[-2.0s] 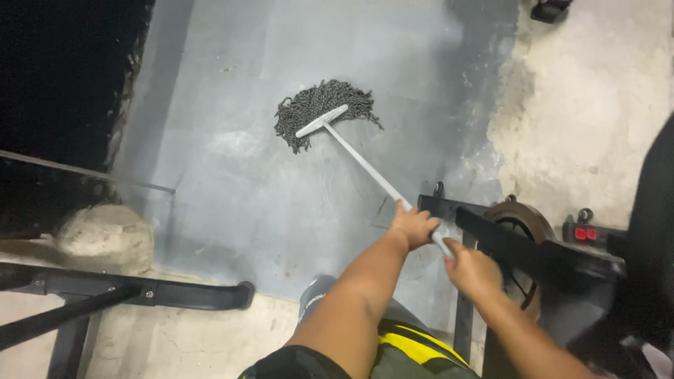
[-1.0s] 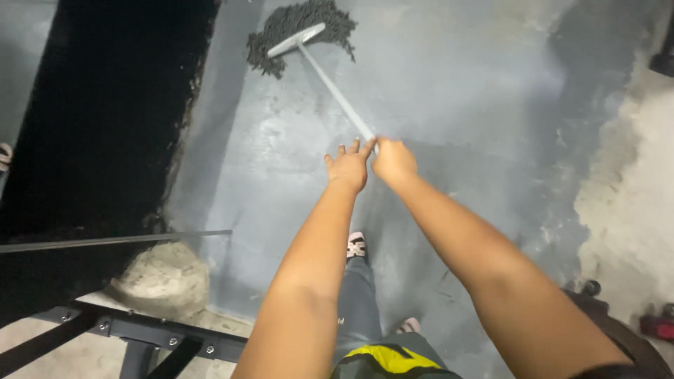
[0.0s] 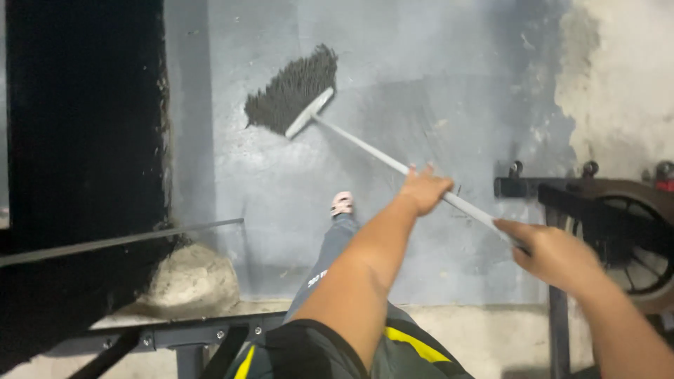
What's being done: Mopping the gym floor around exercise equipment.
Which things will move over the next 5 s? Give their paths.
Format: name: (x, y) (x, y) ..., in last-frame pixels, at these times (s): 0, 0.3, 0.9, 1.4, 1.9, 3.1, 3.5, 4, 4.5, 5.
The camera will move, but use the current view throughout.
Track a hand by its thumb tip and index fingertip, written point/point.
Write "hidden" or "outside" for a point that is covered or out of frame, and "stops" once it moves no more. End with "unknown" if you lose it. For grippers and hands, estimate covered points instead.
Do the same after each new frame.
gray string mop with white handle: (366, 147) (363, 150) (219, 50) (268, 95) (444, 198) outside (442, 33) (475, 178) (469, 158) (503, 7)
left hand: (434, 197)/(447, 187) (433, 193)/(445, 193) (267, 119)/(278, 100) (334, 173)/(339, 139) (486, 268)/(517, 258) (392, 67)/(412, 39) (425, 133)/(466, 114) (466, 274)/(507, 265) (457, 245)/(465, 245) (469, 118)/(492, 91)
right hand: (516, 252)/(497, 219) (512, 248)/(500, 218) (301, 133)/(296, 126) (373, 186)/(365, 171) (536, 361)/(545, 334) (443, 49)/(452, 40) (452, 157)/(463, 142) (507, 324)/(517, 305) (466, 288)/(481, 272) (486, 117)/(492, 110)

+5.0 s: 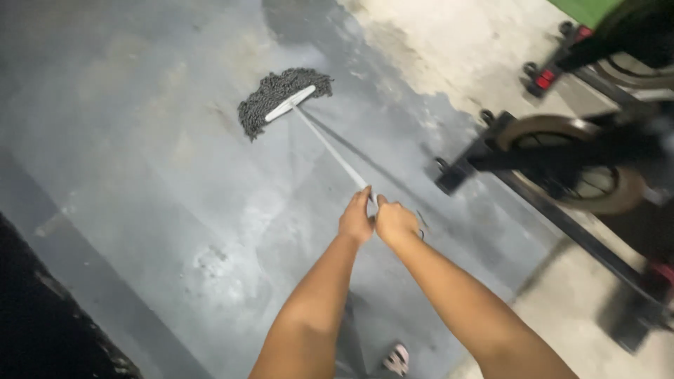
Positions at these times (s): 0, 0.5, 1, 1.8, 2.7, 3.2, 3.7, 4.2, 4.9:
gray string mop with white handle: (319, 136) (282, 86) (379, 168) (434, 233) (345, 87) (268, 116) (292, 84) outside outside
left hand: (373, 219)/(370, 187) (327, 184)/(320, 151) (448, 230)/(435, 228) (461, 270)/(448, 258) (309, 146)/(311, 147) (182, 161)/(182, 168) (186, 136)/(187, 144) (347, 52)/(339, 51) (316, 69)/(316, 69)
right hand: (383, 216)/(383, 203) (354, 154)/(355, 142) (496, 261)/(499, 244) outside/(507, 369) (317, 151)/(312, 142) (208, 178)/(197, 160) (210, 159)/(197, 142) (346, 72)/(342, 65) (324, 68)/(316, 57)

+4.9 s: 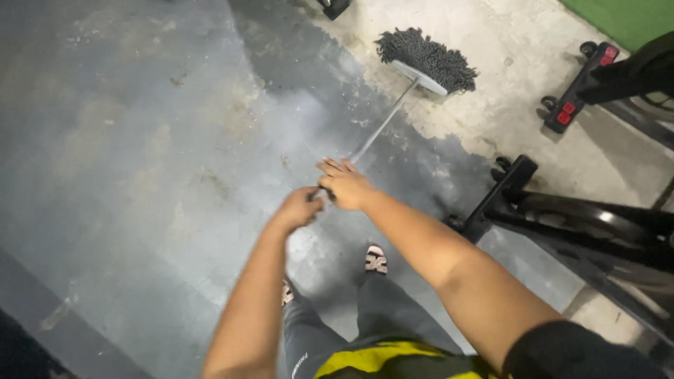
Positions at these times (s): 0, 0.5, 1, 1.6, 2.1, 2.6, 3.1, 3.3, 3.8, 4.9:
gray string mop with white handle: (390, 116) (264, 192) (240, 200) (361, 139) (428, 98) (362, 88) (246, 78) (254, 97) (276, 210) outside
left hand: (323, 202)/(321, 193) (153, 258)/(161, 241) (146, 265)/(145, 247) (276, 188)/(275, 175) (343, 151)/(340, 142) (255, 125)/(267, 112) (98, 56)/(126, 55) (124, 92)/(144, 91) (171, 211)/(183, 209) outside
right hand: (332, 198)/(322, 187) (186, 247)/(183, 235) (188, 245)/(187, 237) (293, 182)/(291, 176) (351, 151)/(353, 146) (270, 116)/(272, 112) (147, 68)/(156, 66) (165, 98)/(174, 94) (201, 208)/(210, 202) outside

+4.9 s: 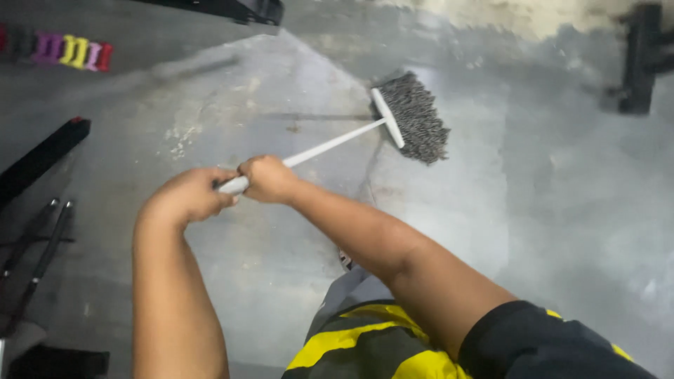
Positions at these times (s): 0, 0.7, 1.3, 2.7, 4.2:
gray string mop with white handle: (341, 139) (325, 153) (327, 189) (68, 319) (213, 237)
left hand: (237, 203)/(240, 186) (257, 227)/(262, 211) (277, 265)/(275, 261) (169, 370)/(147, 366) (322, 171)/(316, 166)
right hand: (247, 188)/(247, 180) (264, 213)/(257, 201) (286, 248)/(278, 228) (150, 360)/(136, 369) (314, 182)/(308, 172)

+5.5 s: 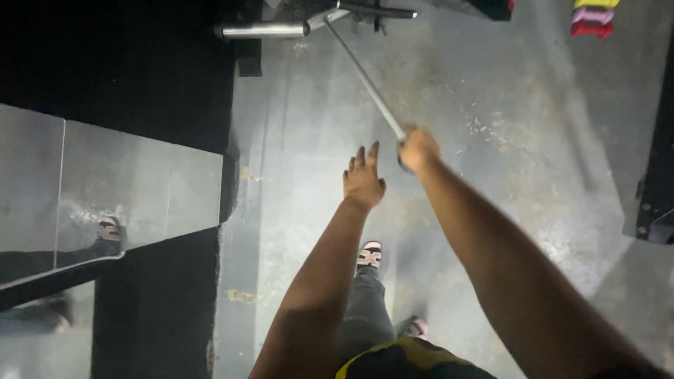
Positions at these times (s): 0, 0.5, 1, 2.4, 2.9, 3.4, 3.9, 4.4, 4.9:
gray string mop with white handle: (355, 63) (420, 160) (483, 239) (360, 123) (505, 177) (555, 227) (449, 304) outside (525, 374)
left hand: (384, 182)/(375, 142) (498, 248)/(521, 218) (620, 311)/(624, 299) (444, 156)/(438, 145) (621, 197)/(615, 185) outside (529, 282)/(520, 270) (452, 350)/(442, 337) outside/(638, 365)
right hand: (400, 143)/(405, 129) (535, 264)/(529, 238) outside (481, 170)/(468, 151) outside outside (652, 355)/(626, 328) outside outside

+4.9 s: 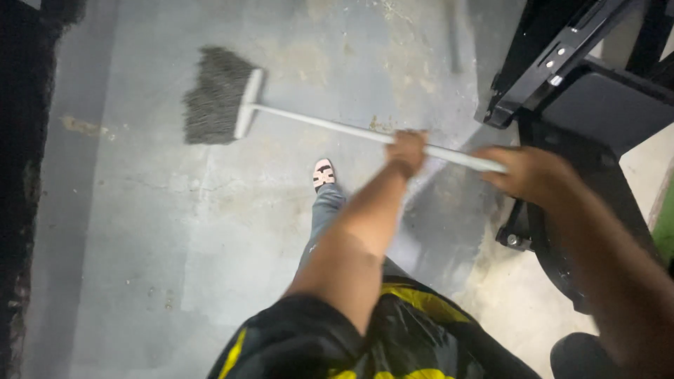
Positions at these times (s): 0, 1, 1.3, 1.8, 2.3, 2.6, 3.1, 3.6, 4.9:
gray string mop with white handle: (314, 121) (250, 137) (144, 115) (73, 106) (169, 160) (262, 217) (323, 267) (242, 255) (167, 287)
left hand: (420, 152)/(421, 139) (345, 172)/(344, 163) (232, 153)/(234, 140) (191, 169)/(173, 130) (267, 216)/(263, 172) (339, 257)/(349, 229) (399, 296)/(414, 289) (331, 276)/(344, 269) (272, 297)/(278, 279)
right hand: (484, 177)/(479, 158) (386, 201)/(380, 181) (254, 178)/(251, 167) (197, 164)/(196, 156) (289, 222)/(285, 201) (383, 302)/(380, 276) (470, 377)/(469, 347) (383, 349)/(380, 320) (289, 374)/(289, 348)

